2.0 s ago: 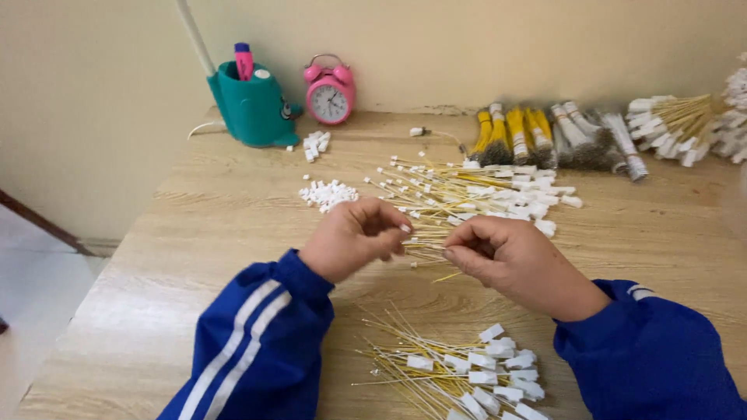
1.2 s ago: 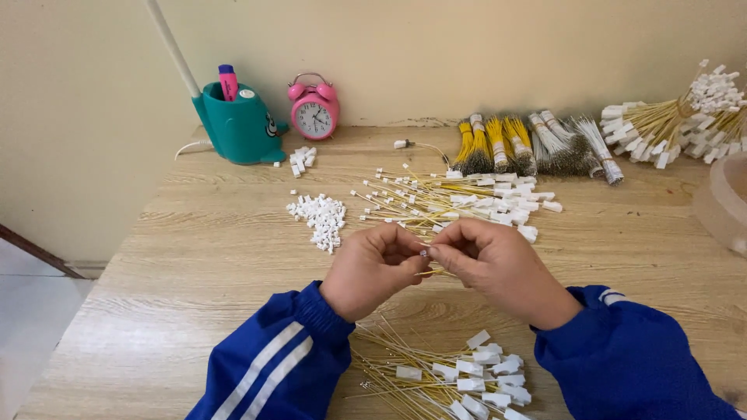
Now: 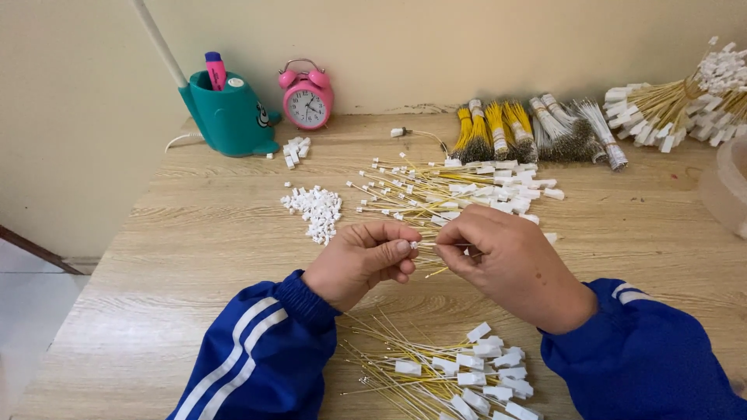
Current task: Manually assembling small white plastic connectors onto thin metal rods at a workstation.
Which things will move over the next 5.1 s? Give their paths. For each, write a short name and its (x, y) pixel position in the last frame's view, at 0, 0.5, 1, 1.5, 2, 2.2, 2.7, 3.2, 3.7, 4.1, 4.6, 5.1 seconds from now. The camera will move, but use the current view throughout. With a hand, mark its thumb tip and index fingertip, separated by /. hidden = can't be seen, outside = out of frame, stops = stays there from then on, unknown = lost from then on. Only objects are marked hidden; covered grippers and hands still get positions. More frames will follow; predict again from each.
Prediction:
yellow and white wire pair with white plug: (469, 250) (471, 251) (471, 253) (471, 255) (469, 254) (468, 252) (470, 243) (470, 238) (473, 237) (481, 239) (440, 237) (443, 237)
small white connector: (414, 245) (416, 249) (417, 249) (418, 252) (419, 254) (414, 248) (412, 244) (414, 245) (415, 247) (421, 251) (393, 224) hidden
left hand: (409, 246)/(417, 237) (412, 248)/(420, 242) (412, 249)/(419, 234) (410, 251)/(414, 230) (412, 254)/(415, 231) (406, 249)/(410, 224) (403, 246)/(407, 220) (405, 248)/(409, 222) (406, 251)/(411, 224) (414, 254)/(415, 227) (389, 227)/(384, 217) (397, 232)/(403, 222)
right hand: (444, 246)/(444, 251) (445, 243)/(446, 254) (447, 244)/(450, 258) (446, 249)/(448, 259) (437, 252)/(440, 258) (439, 268)/(432, 266) (438, 252)/(436, 254) (438, 241)/(443, 251) (439, 242)/(444, 254) (441, 240)/(442, 257) (451, 254)/(450, 252) (490, 330)/(471, 332)

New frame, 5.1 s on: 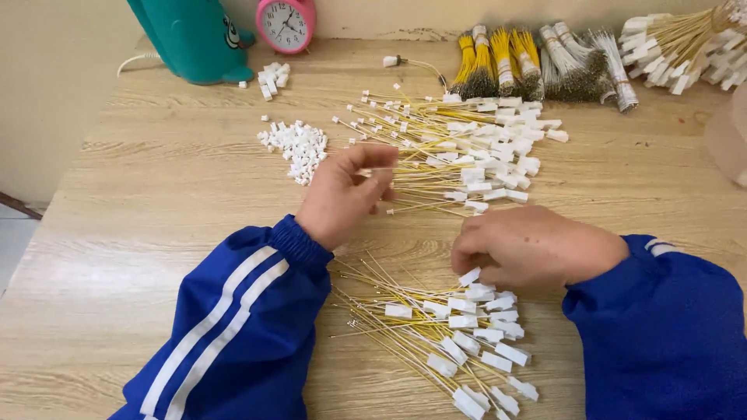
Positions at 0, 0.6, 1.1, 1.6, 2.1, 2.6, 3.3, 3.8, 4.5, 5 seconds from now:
yellow and white wire pair with white plug: hidden (425, 297) (502, 236) (479, 187) (476, 180) (464, 182) (463, 186) (467, 190) (463, 197) (459, 200)
left hand: (392, 172)/(398, 160) (425, 284)/(429, 274) (418, 302)/(416, 292) (401, 204)/(420, 183) (401, 191)/(409, 196) (394, 186)/(392, 199) (405, 190)/(404, 197) (309, 154)/(307, 142) (315, 184)/(314, 177) (344, 178)/(349, 165)
right hand: (486, 274)/(465, 276) (484, 314)/(483, 288) (560, 234)/(568, 226) (546, 189)/(558, 179) (543, 185)/(557, 170) (531, 191)/(542, 182) (425, 186)/(424, 188) (437, 185)/(432, 201) (435, 201)/(432, 215) (431, 205)/(426, 205)

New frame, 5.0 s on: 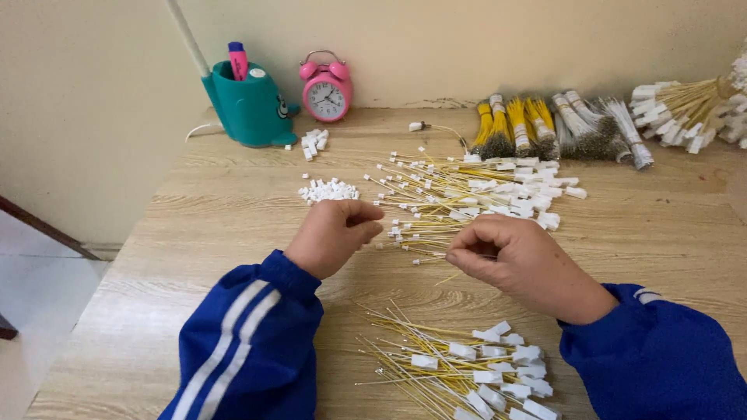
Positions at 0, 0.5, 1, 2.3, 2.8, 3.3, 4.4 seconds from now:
yellow and white wire pair with white plug: (481, 252) (497, 245) (497, 243) (500, 244) (504, 238) stops
small white connector: hidden (429, 230) (433, 236) (437, 240) stops
left hand: (374, 229)/(378, 217) (425, 230)/(433, 223) (429, 238)/(437, 224) (434, 244)/(438, 223) (433, 246)/(437, 233) stops
right hand: (454, 256)/(450, 256) (468, 241)/(468, 244) (470, 240)/(471, 245) (477, 238)/(477, 248) (480, 237)/(481, 253) stops

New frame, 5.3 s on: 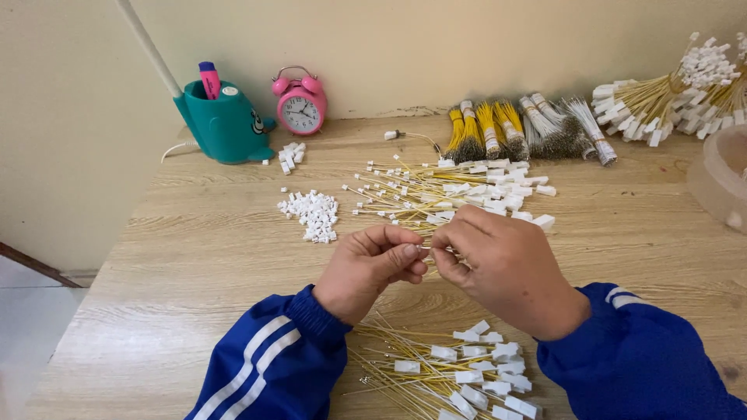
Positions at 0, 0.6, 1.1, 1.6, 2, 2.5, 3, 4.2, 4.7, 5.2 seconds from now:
yellow and white wire pair with white plug: (474, 243) (466, 240) (469, 231) (470, 230) (472, 228) (475, 224) (475, 224) (479, 229) (483, 230) (486, 232)
small white connector: (419, 247) (407, 236) (409, 236) (411, 238) (412, 240) (412, 242) (412, 241) (413, 241) (412, 245) (415, 247)
left hand: (415, 251)/(418, 242) (402, 239)/(407, 229) (403, 241)/(409, 230) (405, 243)/(410, 232) (405, 244)/(411, 233) (406, 246)/(412, 235) (407, 246)/(412, 235) stops
right hand: (440, 240)/(443, 249) (432, 260)/(435, 259) (442, 235)/(444, 246) (440, 231)/(443, 248) (440, 231)/(445, 249) (439, 225)/(449, 249) (443, 226)/(451, 251) (440, 227)/(450, 248) (441, 229)/(451, 251) (435, 232)/(445, 251)

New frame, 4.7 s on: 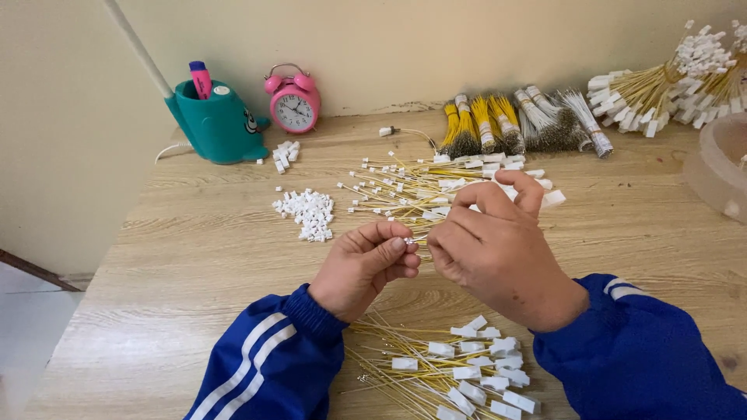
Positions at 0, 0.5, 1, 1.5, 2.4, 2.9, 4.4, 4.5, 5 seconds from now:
yellow and white wire pair with white plug: (479, 225) (481, 227) (477, 228) (480, 232) (436, 239) (430, 223) hidden hidden hidden
small white connector: (409, 241) (411, 244) (408, 239) (413, 242) (397, 227) (388, 220) hidden hidden hidden
yellow and white wire pair with white plug: hidden hidden hidden hidden (419, 329) (418, 324) (438, 228) (436, 227) (451, 229)
left hand: (403, 244)/(408, 236) (405, 245)/(410, 237) (402, 243)/(407, 234) (406, 247)/(410, 235) (394, 230)/(397, 223) (381, 225)/(387, 210) (404, 233)/(402, 210) (403, 233)/(403, 212) (337, 209)/(338, 188)
right hand: (436, 225)/(446, 247) (429, 228)/(440, 247) (432, 228)/(444, 246) (436, 231)/(446, 247) (432, 266)/(428, 251) (457, 324)/(463, 312) (414, 228)/(413, 230) (417, 234)/(418, 242) (433, 220)/(433, 239)

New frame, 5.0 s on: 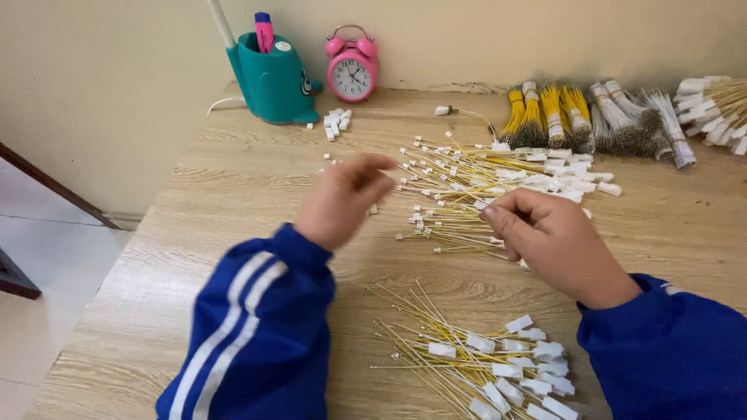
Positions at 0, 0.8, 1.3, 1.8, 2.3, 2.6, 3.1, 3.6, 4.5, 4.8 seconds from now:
yellow and white wire pair with white plug: (516, 222) (514, 223) (520, 230) (523, 233) (524, 236) (527, 236) (527, 232) (528, 233) (527, 231) (520, 223)
small white connector: hidden hidden (432, 199) (446, 206) (449, 206) (455, 209) (457, 209) (457, 212) (457, 213) (451, 209)
left hand: (390, 185)/(394, 163) (376, 208)/(377, 210) (428, 201)/(435, 192) (441, 204)/(451, 196) (442, 202)/(454, 200) (446, 205)/(459, 205) (448, 204)/(461, 205) (448, 205)/(460, 209) (449, 211)/(453, 215) (444, 207)/(449, 211)
right hand: (495, 209)/(490, 230) (482, 221)/(487, 238) (488, 224)/(480, 231) (488, 226)/(484, 229) (489, 223)/(486, 228) (493, 224)/(489, 230) (497, 221)/(494, 224) (500, 220)/(499, 231) (485, 236)/(486, 229) (481, 244)/(486, 254)

